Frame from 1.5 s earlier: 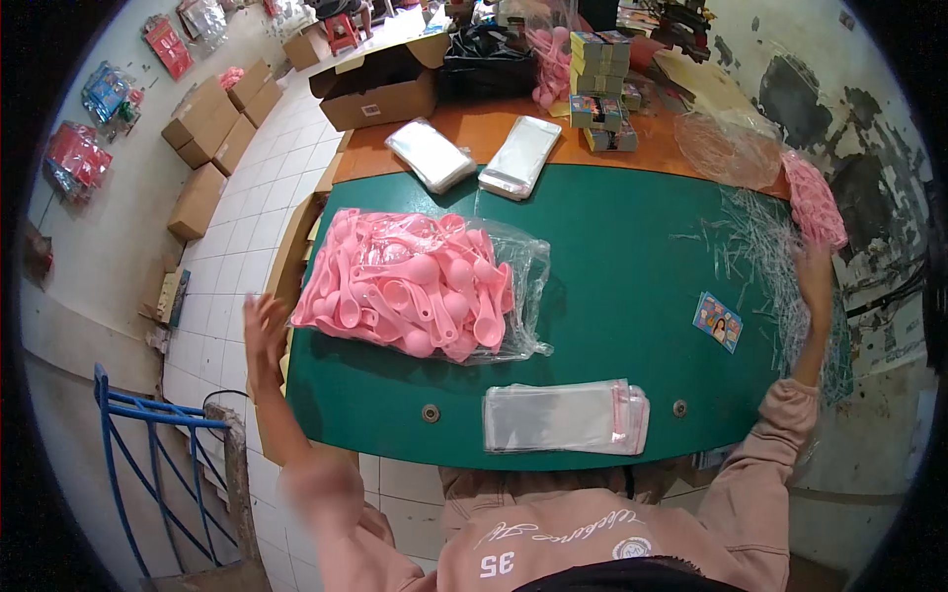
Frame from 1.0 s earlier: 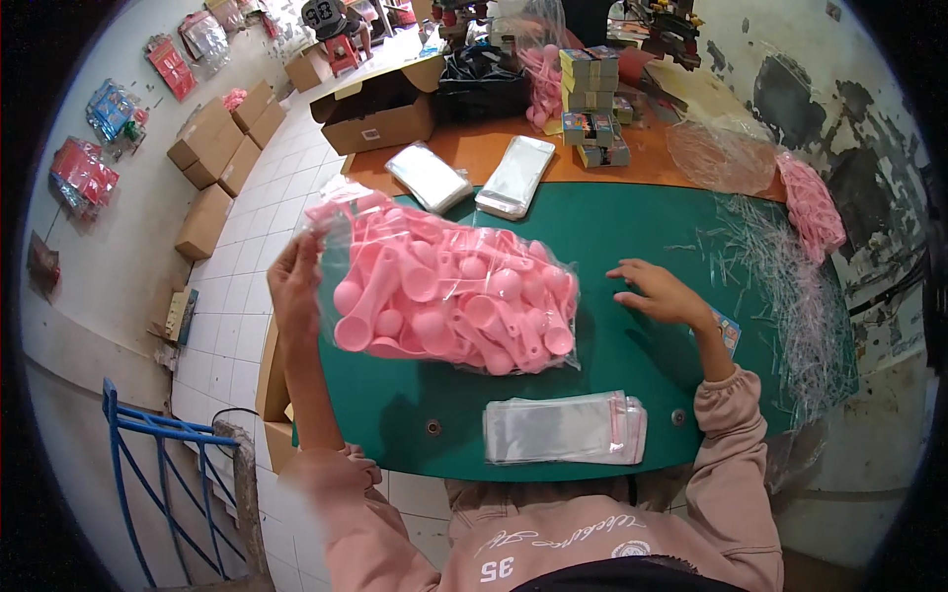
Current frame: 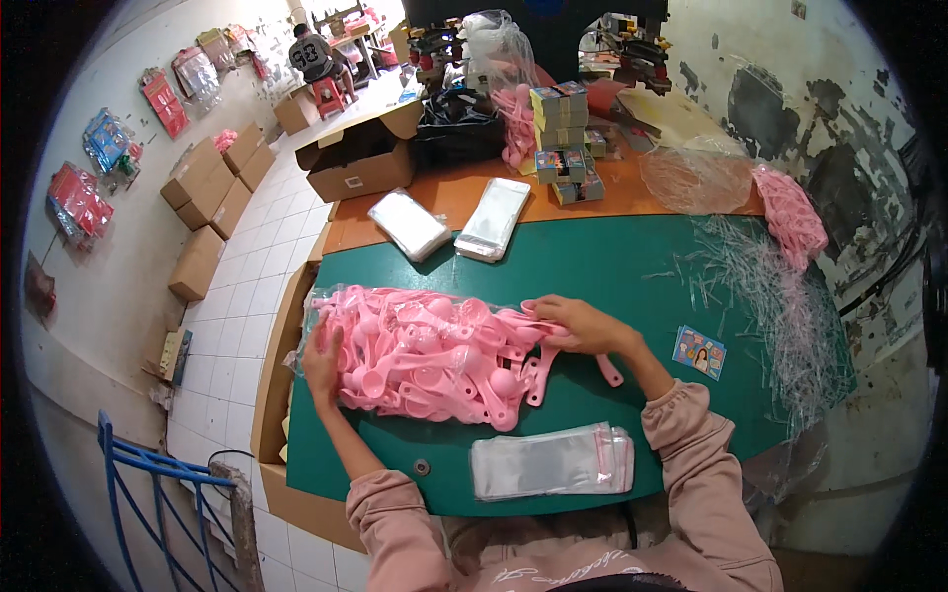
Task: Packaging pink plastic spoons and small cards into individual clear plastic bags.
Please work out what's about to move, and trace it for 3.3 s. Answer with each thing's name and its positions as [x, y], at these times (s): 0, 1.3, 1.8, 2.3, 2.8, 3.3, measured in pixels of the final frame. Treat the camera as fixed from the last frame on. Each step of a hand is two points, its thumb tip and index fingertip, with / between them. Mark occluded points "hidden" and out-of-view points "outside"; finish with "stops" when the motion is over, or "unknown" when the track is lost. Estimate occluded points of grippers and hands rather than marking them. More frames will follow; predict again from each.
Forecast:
bunch of pink spoons: [541, 327] [580, 275] [624, 221] [607, 227] stops
bunch of pink spoons: hidden hidden hidden [560, 353] [572, 314] [628, 225]
left hand: [337, 326]/[326, 313] [253, 383]/[257, 376] [285, 377]/[284, 382] stops
right hand: [543, 345]/[531, 317] [578, 288]/[567, 268] [626, 221]/[645, 202] [571, 362]/[554, 325] [591, 331]/[587, 306] [551, 371]/[533, 345]

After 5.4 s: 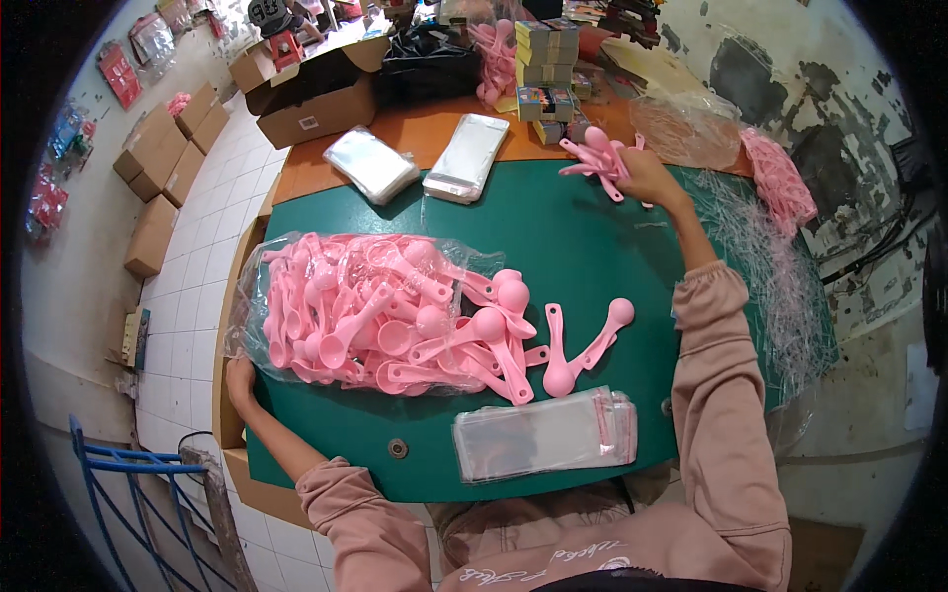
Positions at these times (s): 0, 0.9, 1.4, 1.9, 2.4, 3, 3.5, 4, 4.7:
bunch of pink spoons: [585, 348] [580, 345] [573, 354] [571, 348] [598, 151] hidden hidden hidden hidden
bunch of pink spoons: hidden hidden hidden hidden [516, 287] [525, 307] [557, 247] [578, 194] hidden
right hand: [615, 184]/[611, 165] [607, 327]/[579, 314] [606, 352]/[577, 326] [609, 349]/[589, 329] [623, 183]/[613, 164] [544, 333]/[527, 300] [563, 272]/[579, 253] [593, 215]/[598, 198] [552, 342]/[514, 306]

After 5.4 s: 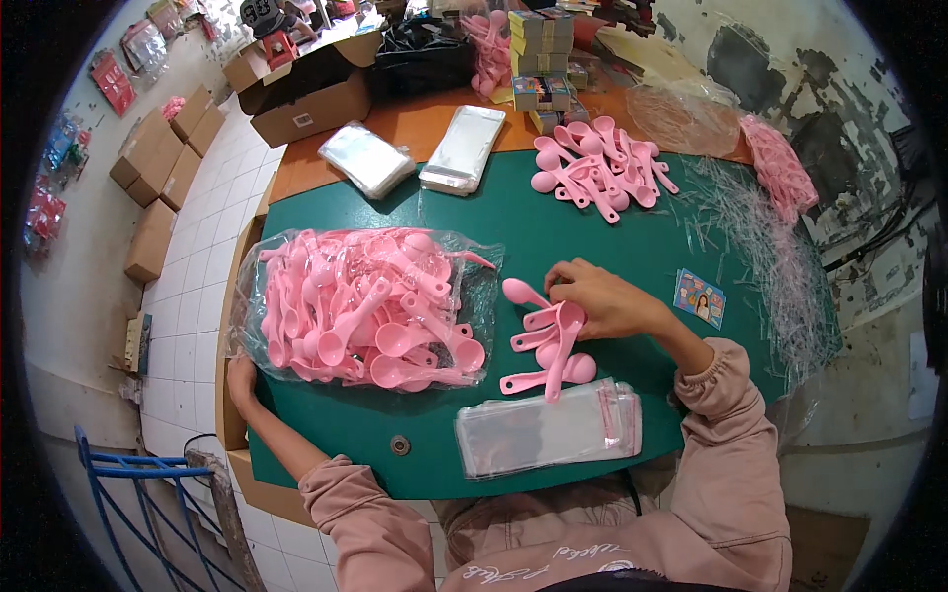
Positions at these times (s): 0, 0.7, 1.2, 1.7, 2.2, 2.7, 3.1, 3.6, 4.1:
bunch of pink spoons: [551, 329] [582, 275] [607, 154] hidden hidden hidden hidden hidden hidden
pink plastic spoon: [533, 337] [583, 330] [583, 330] [556, 328] [533, 271] hidden hidden hidden hidden
pink plastic spoon: [550, 376] [550, 376] [550, 376] [540, 373] [552, 359] [569, 347] [585, 358] stops
bunch of pink spoons: hidden hidden hidden hidden hidden [528, 313] [528, 317] [526, 325] [548, 283]
right hand: [561, 336]/[560, 308] [602, 297]/[591, 286] [613, 159]/[610, 157] [553, 367]/[556, 307] [438, 324]/[399, 303] [572, 333]/[559, 313] [574, 362]/[548, 311] [541, 350]/[518, 313] [546, 294]/[541, 297]

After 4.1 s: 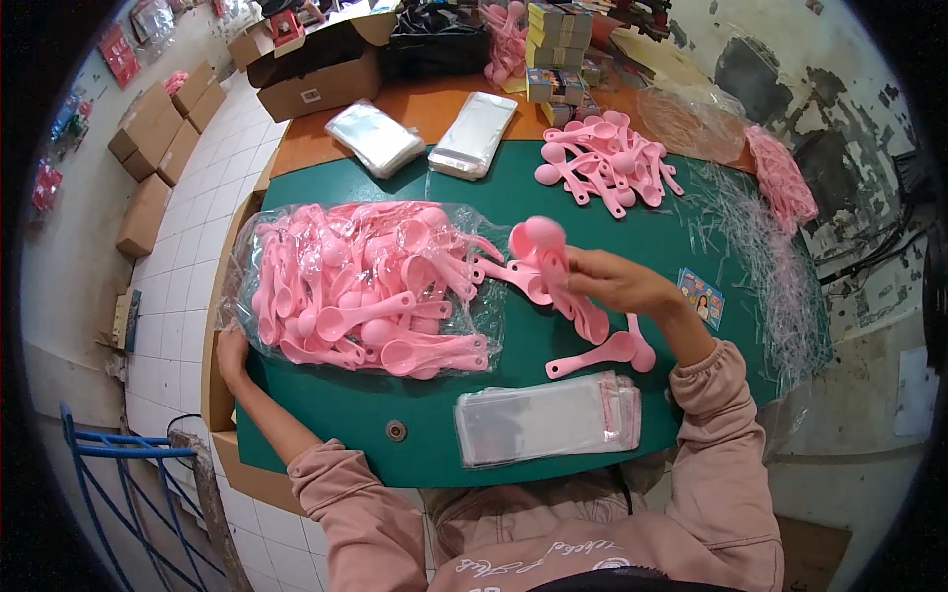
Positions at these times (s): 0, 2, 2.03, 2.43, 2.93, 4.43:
clear bag of pink spoons: [366, 287] [362, 289] [362, 290] [356, 289] [360, 289] [350, 310]
pink plastic spoon: [592, 357] [586, 327] [586, 325] [571, 273] hidden hidden
pink plastic spoon: [514, 277] [514, 277] [514, 277] [514, 277] [563, 176] hidden
left hand: [234, 314]/[236, 318] [239, 313]/[237, 316] [236, 315]/[235, 318] [231, 317]/[232, 321] [210, 315]/[216, 315] [231, 275]/[234, 262]
right hand: [556, 283]/[548, 286] [585, 345]/[582, 285] [584, 345]/[578, 287] [577, 295]/[564, 266] [588, 164]/[584, 146] [601, 328]/[573, 287]

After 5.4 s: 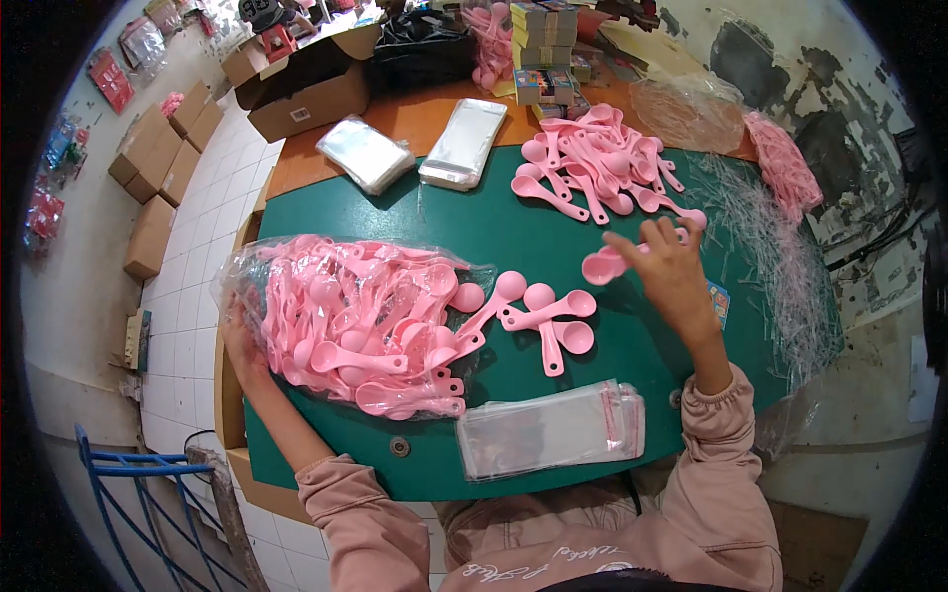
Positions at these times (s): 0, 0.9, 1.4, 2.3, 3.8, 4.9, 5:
bunch of pink spoons: [550, 318] [568, 238] hidden hidden hidden hidden hidden
bunch of pink spoons: hidden hidden [465, 325] [544, 311] hidden hidden hidden
bunch of pink spoons: hidden hidden hidden [582, 354] [570, 337] [580, 135] hidden
right hand: [637, 260]/[618, 243] [577, 266]/[571, 241] [479, 353]/[453, 329] [563, 326]/[542, 275] [538, 324]/[524, 283] [605, 127]/[596, 113] [574, 151]/[568, 138]

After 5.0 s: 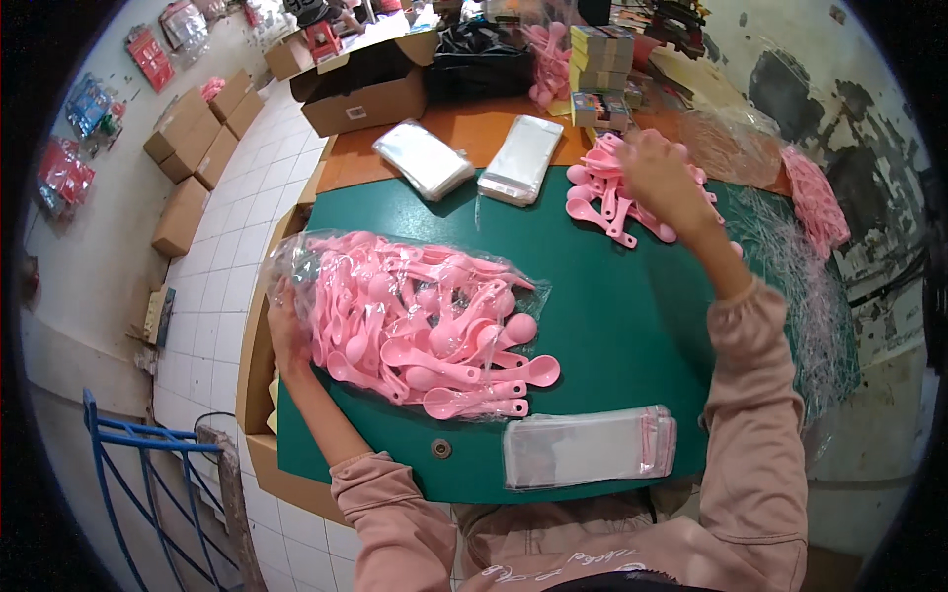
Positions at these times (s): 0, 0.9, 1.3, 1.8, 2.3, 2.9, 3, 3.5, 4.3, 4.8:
clear bag of pink spoons: [410, 321] [391, 313] stops
pink plastic spoon: hidden [681, 267] [650, 238] hidden hidden hidden hidden hidden hidden hidden
bunch of pink spoons: hidden [568, 345] [568, 345] [568, 345] [568, 345] [562, 319] [573, 288] [617, 363] hidden hidden
pink plastic spoon: hidden hidden hidden hidden hidden hidden hidden [613, 285] [604, 283] [607, 305]
right hand: [627, 178]/[622, 165] [621, 354]/[600, 319] [649, 258]/[646, 235] [586, 225]/[579, 188] [602, 305]/[595, 278] [602, 341]/[591, 316] [618, 331]/[610, 305] [651, 387]/[655, 359] [624, 294]/[605, 268] [613, 323]/[620, 302]

